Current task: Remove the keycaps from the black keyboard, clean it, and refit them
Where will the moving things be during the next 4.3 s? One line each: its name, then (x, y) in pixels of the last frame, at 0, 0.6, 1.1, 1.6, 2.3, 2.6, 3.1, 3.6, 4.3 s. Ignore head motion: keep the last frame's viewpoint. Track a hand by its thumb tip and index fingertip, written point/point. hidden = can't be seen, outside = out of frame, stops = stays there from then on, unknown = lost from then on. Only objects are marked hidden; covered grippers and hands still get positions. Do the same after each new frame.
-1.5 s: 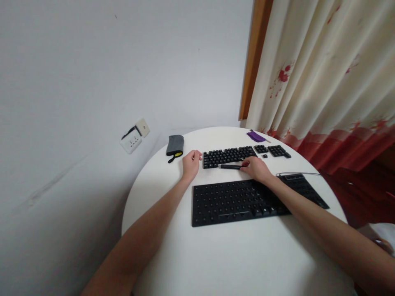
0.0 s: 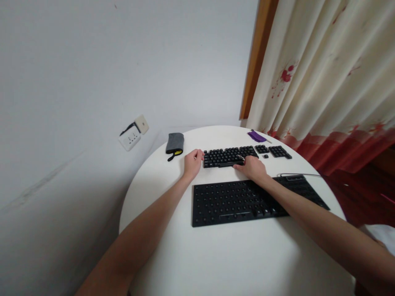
wire keycap puller: (242, 158) (242, 158) (255, 152) (282, 156) (272, 160) (270, 176) (269, 198) (275, 203) (273, 203)
left hand: (201, 150)/(205, 157) (201, 150)/(205, 157) (200, 150)/(204, 157) (209, 153)/(212, 156) (262, 221)/(260, 209) (261, 221)/(255, 208) (261, 219)/(253, 205) (230, 206)/(225, 209) (220, 220)/(218, 216)
right hand: (235, 165)/(245, 166) (235, 165)/(244, 165) (247, 158)/(251, 161) (279, 145)/(266, 155) (268, 152)/(265, 159) (261, 172)/(269, 178) (258, 197)/(266, 204) (262, 195)/(271, 205) (262, 196)/(271, 206)

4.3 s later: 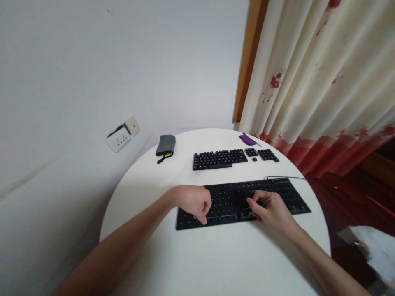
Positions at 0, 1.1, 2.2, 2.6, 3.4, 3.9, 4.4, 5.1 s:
wire keycap puller: (256, 206) (249, 207) (259, 205) (258, 194) (252, 195) (260, 187) stops
small black keycap: (244, 214) hidden (246, 212) (242, 194) (235, 195) (229, 165) (234, 165) (234, 165)
left hand: (204, 223)/(202, 220) (218, 209)/(207, 210) (216, 208)/(206, 210) (239, 199)/(244, 194) (240, 201)/(242, 197) (237, 168)/(237, 165) (240, 167)/(238, 166) (236, 166)/(238, 156)
right hand: (246, 199)/(255, 210) (236, 205)/(246, 216) (251, 195)/(255, 208) (249, 184)/(249, 195) (248, 183)/(247, 194) (257, 177)/(256, 188) stops

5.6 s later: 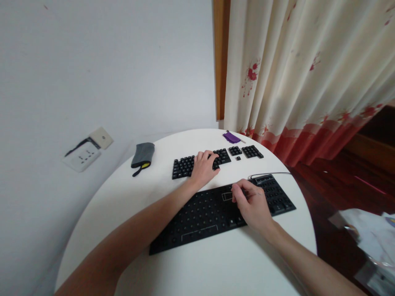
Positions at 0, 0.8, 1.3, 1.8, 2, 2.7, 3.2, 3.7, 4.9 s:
wire keycap puller: (237, 195) (237, 194) (237, 194) (236, 195) (236, 195) (236, 196) (245, 209) (244, 211) (253, 181)
small black keycap: hidden hidden hidden hidden hidden hidden (235, 221) (235, 221) (241, 191)
left hand: (218, 169)/(218, 157) (203, 173)/(207, 154) (193, 175)/(199, 156) (192, 175)/(198, 157) (193, 175)/(198, 157) (200, 173)/(201, 155) (201, 172)/(207, 170) (201, 174)/(208, 172) (212, 174)/(218, 171)
right hand: (234, 185)/(234, 199) (233, 186)/(235, 198) (233, 187)/(235, 199) (232, 187)/(234, 199) (233, 187)/(235, 199) (232, 187)/(234, 199) (238, 195)/(243, 208) (232, 204)/(241, 218) (236, 174)/(239, 189)

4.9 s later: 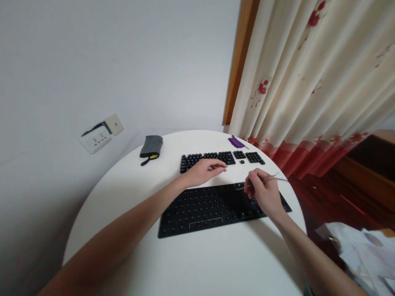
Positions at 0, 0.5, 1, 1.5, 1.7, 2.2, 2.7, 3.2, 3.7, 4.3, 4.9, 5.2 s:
wire keycap puller: (262, 179) (245, 188) (248, 185) (252, 184) (251, 183) (249, 183) (249, 184) (258, 182) (257, 208) (259, 206) (257, 161) (255, 164)
small black keycap: (249, 187) (236, 189) (221, 178) (232, 163) (231, 168) (226, 167) (226, 165) (227, 164) hidden hidden hidden hidden
small black keycap: hidden hidden hidden (244, 214) (244, 214) (244, 214) (244, 214) (244, 214) (244, 214) (245, 214) (243, 161) (242, 164)
left hand: (223, 170)/(228, 169) (237, 195)/(237, 190) (226, 181)/(229, 176) (234, 166)/(238, 164) (233, 169)/(235, 167) (229, 168)/(229, 168) (228, 167)/(230, 160) (232, 164)/(234, 161) (232, 164)/(235, 165) (233, 166)/(236, 166) (235, 161)/(241, 157) (241, 164)/(244, 162)
right hand: (248, 172)/(248, 185) (239, 182)/(238, 194) (246, 176)/(245, 189) (250, 174)/(248, 187) (249, 174)/(248, 187) (247, 175)/(246, 188) (246, 176)/(246, 188) (255, 174)/(253, 186) (247, 200)/(253, 215) (250, 197)/(253, 210) (252, 151)/(249, 159) (249, 157)/(246, 164)

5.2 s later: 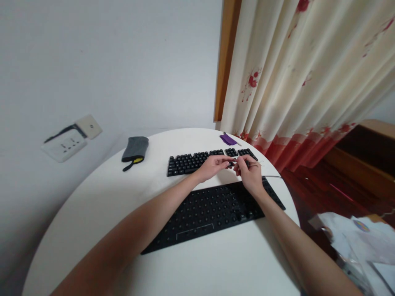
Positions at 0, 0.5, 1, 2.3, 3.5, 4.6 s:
wire keycap puller: (246, 164) (245, 165) (252, 163) (257, 162) (257, 180) (257, 209)
small black keycap: (232, 164) (230, 165) (217, 159) (224, 163) (225, 162) hidden
left hand: (232, 164)/(235, 161) (233, 170)/(234, 165) (224, 158)/(227, 156) (225, 167)/(225, 160) (227, 162)/(229, 158) (233, 174)/(237, 176)
right hand: (239, 157)/(237, 164) (237, 157)/(236, 165) (246, 156)/(242, 163) (250, 155)/(246, 162) (247, 171)/(248, 183) (247, 202)/(252, 216)

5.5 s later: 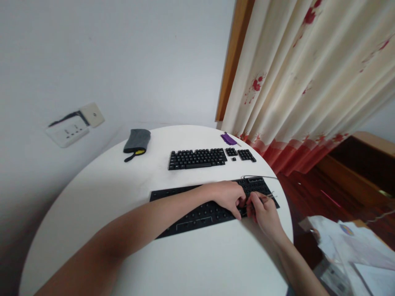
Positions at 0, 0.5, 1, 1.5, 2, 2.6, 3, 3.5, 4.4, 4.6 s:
wire keycap puller: (259, 201) (262, 201) (264, 202) (262, 203) (261, 204) (261, 205) (261, 204) (262, 204) (267, 204) (263, 203)
small black keycap: (243, 206) (239, 202) (239, 176) (227, 153) (229, 162) (228, 161) (228, 161) (227, 161) hidden hidden
left hand: (240, 221)/(239, 209) (241, 212)/(242, 211) (241, 182)/(241, 176) (229, 155)/(231, 152) (230, 164)/(232, 164) (229, 163)/(230, 162) (229, 163)/(231, 159) (227, 163)/(230, 160) (236, 167)/(240, 169) (236, 167)/(240, 169)
right hand: (250, 191)/(248, 206) (256, 191)/(254, 203) (258, 190)/(255, 203) (257, 191)/(253, 205) (254, 193)/(251, 206) (255, 194)/(252, 207) (255, 193)/(252, 207) (255, 193)/(252, 206) (260, 194)/(262, 207) (253, 194)/(257, 207)

